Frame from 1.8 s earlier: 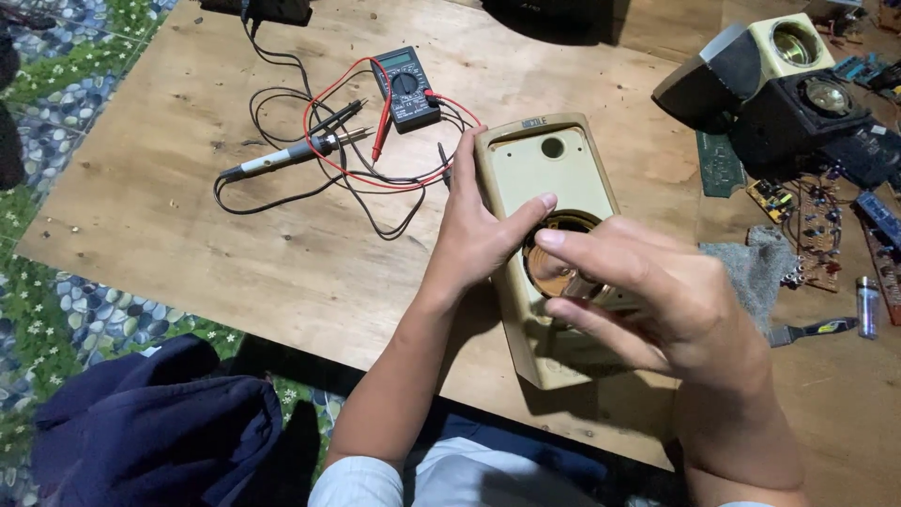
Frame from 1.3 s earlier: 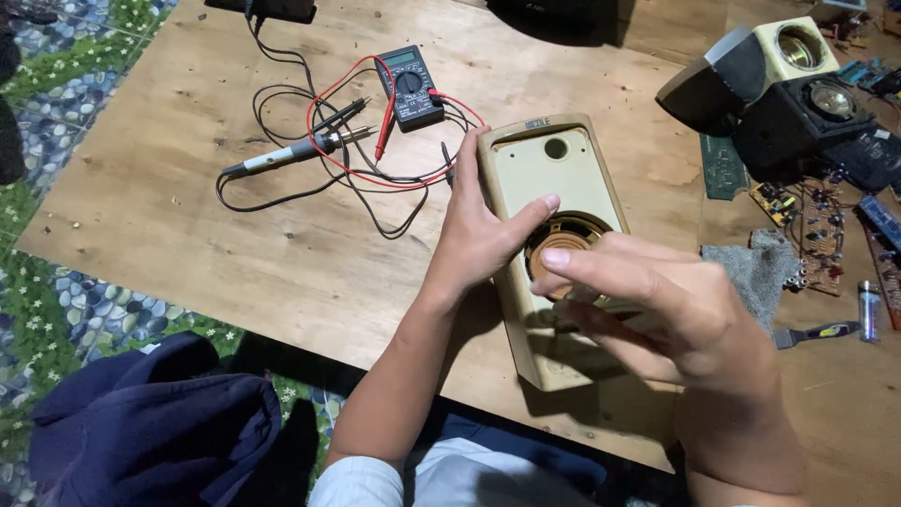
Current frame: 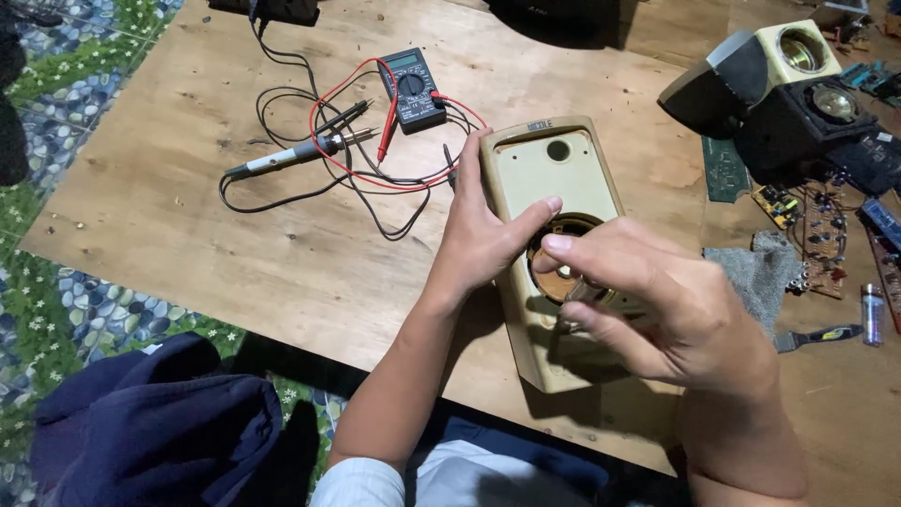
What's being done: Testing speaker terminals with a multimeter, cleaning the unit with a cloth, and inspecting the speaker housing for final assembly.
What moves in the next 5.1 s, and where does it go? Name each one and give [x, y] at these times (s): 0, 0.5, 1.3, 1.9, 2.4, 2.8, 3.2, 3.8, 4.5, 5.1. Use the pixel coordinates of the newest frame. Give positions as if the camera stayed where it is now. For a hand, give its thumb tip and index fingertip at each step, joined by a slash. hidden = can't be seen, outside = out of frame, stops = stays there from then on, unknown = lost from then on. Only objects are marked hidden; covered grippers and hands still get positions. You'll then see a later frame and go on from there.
clear-handled screwdriver: [574, 299] [576, 302] [579, 296] [598, 303] [595, 293] [612, 303] [622, 314] [666, 245] [712, 172] [677, 151]
beige speaker rear housing: [545, 277] [544, 279] [546, 278] [545, 273] [546, 272] [548, 270] [550, 268] [548, 261] stops
right hand: [563, 314]/[558, 242] [571, 319]/[561, 255] [573, 304]/[562, 257] [572, 301]/[568, 256] [570, 298]/[567, 245] [575, 310]/[556, 258] [596, 316]/[552, 271] [600, 302]/[579, 266] [677, 162]/[764, 105] [646, 135]/[713, 89]

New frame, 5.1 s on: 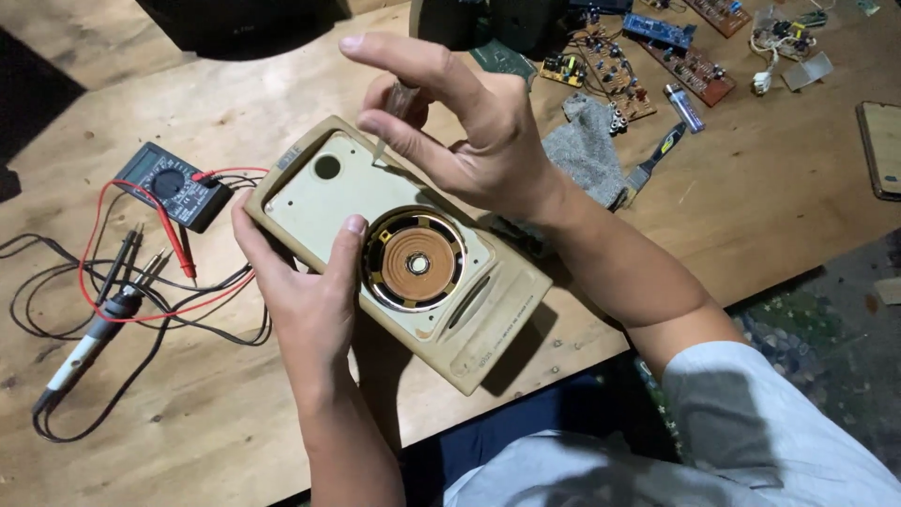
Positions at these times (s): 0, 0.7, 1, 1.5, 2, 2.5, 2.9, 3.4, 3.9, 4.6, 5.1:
clear-handled screwdriver: [393, 118] [358, 82] [352, 81] [308, 98] [317, 92] [306, 93] [297, 95] [291, 99] [301, 100] [293, 94] [304, 99]
right hand: [360, 119]/[364, 47] [336, 70]/[340, 20] [328, 74]/[319, 11] [291, 91]/[262, 42] [282, 76]/[253, 16] [282, 88]/[233, 9] [271, 93]/[220, 6] [273, 92]/[211, 13] [275, 100]/[222, 23] [287, 99]/[221, 14] [281, 101]/[227, 27]

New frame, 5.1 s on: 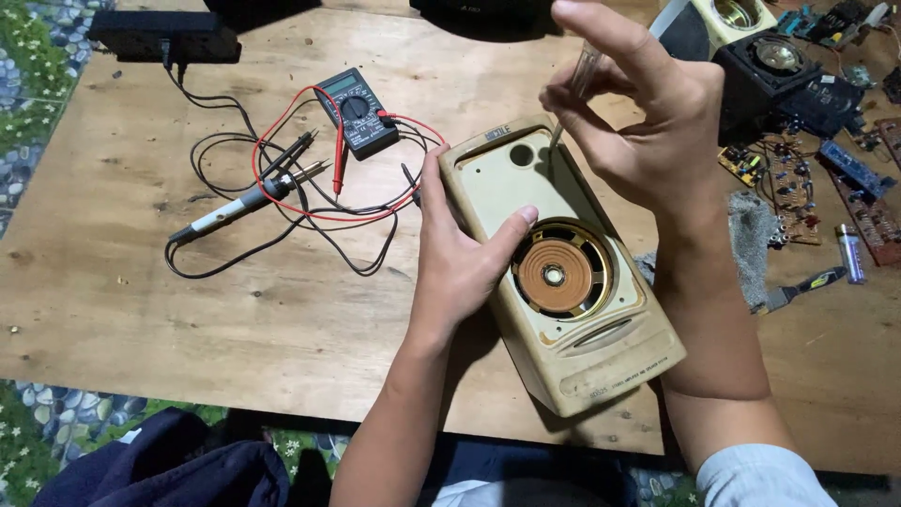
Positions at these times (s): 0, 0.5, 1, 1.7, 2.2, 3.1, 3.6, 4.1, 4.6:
right hand: [543, 85]/[567, 10] [546, 72]/[574, 8] [556, 89]/[571, 0] [562, 84]/[585, 1] [557, 88]/outside [554, 95]/[564, 11] [544, 90]/[571, 9] [549, 88]/[579, 5] [558, 94]/[574, 4]

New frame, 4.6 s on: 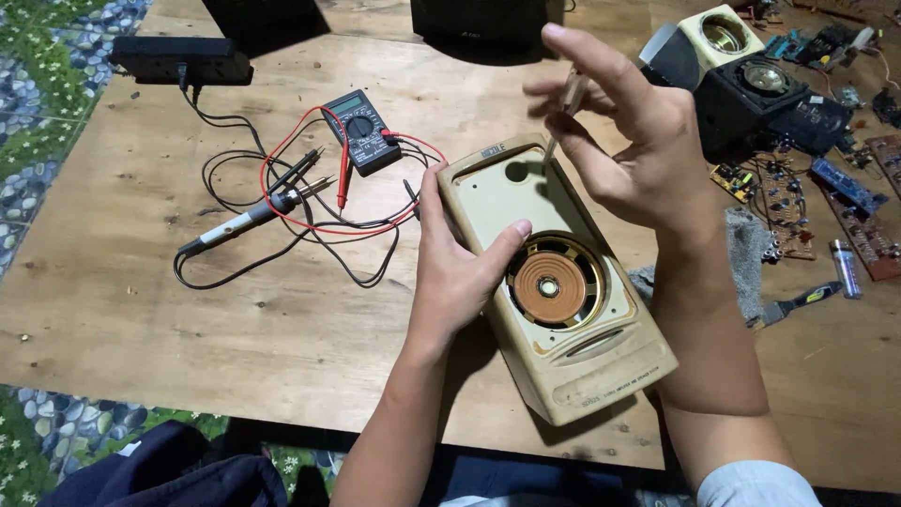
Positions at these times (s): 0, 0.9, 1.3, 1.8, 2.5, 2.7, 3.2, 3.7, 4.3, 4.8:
clear-handled screwdriver: [565, 114] [517, 133] [497, 142] [484, 145] [470, 141] [468, 139] [475, 142] [478, 144] stops
right hand: [547, 114]/[557, 34] [500, 120]/[528, 57] [475, 137]/[489, 75] [465, 148]/[464, 90] [448, 136]/[443, 76] [456, 139]/[439, 68] [477, 149]/[451, 73] [460, 153]/[452, 78] [450, 150]/[453, 77] [471, 150]/[467, 70]

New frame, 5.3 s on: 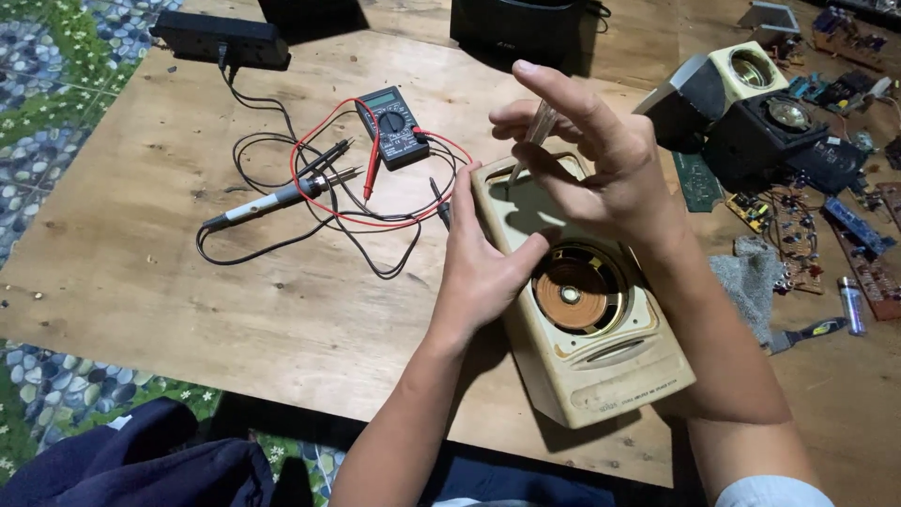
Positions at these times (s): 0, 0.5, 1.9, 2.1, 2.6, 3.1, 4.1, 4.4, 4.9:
clear-handled screwdriver: [531, 142] [527, 141] [539, 139] [605, 111] [636, 120] [633, 129] [628, 187] [649, 248] [662, 260]
beige speaker front panel with driver: [572, 282] [572, 281] [572, 282] [572, 280] [573, 281] [571, 278] [585, 279] [592, 276] [600, 269]
left hand: [539, 238]/[475, 162] [541, 236]/[475, 162] [545, 234]/[475, 163] [549, 232]/[476, 164] [553, 229]/[478, 162] [553, 230]/[476, 162] [522, 200]/[483, 160] [498, 199]/[490, 162] [478, 203]/[483, 168]
right hand: [520, 151]/[526, 71] [518, 153]/[522, 67] [503, 139]/[526, 69] [570, 97]/[621, 34] [615, 102]/[665, 43] [607, 107]/[654, 53] [604, 202]/[612, 149] [611, 262]/[613, 243] [627, 256]/[635, 231]

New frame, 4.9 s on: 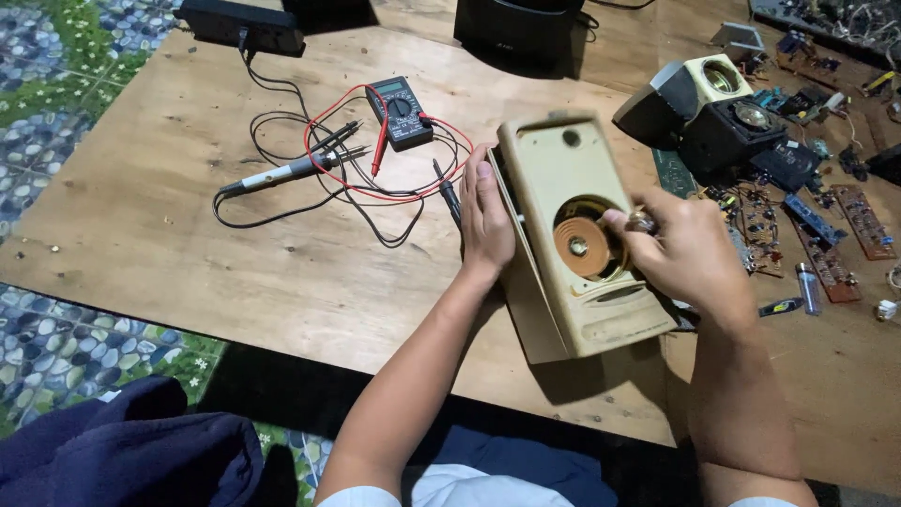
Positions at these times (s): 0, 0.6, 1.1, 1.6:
clear-handled screwdriver: [641, 223] [653, 212] [780, 194] [712, 227]
beige speaker front panel with driver: [587, 232] [604, 226] [722, 191] [662, 230]
beige speaker rear housing: [532, 270] [546, 267] [575, 244] [575, 239]
left hand: [481, 168]/[484, 142] [510, 171]/[489, 143] [503, 170]/[494, 144] [513, 187]/[481, 159]
right hand: [611, 218]/[618, 199] [620, 212]/[627, 231] [726, 183]/[713, 176] [680, 221]/[691, 209]

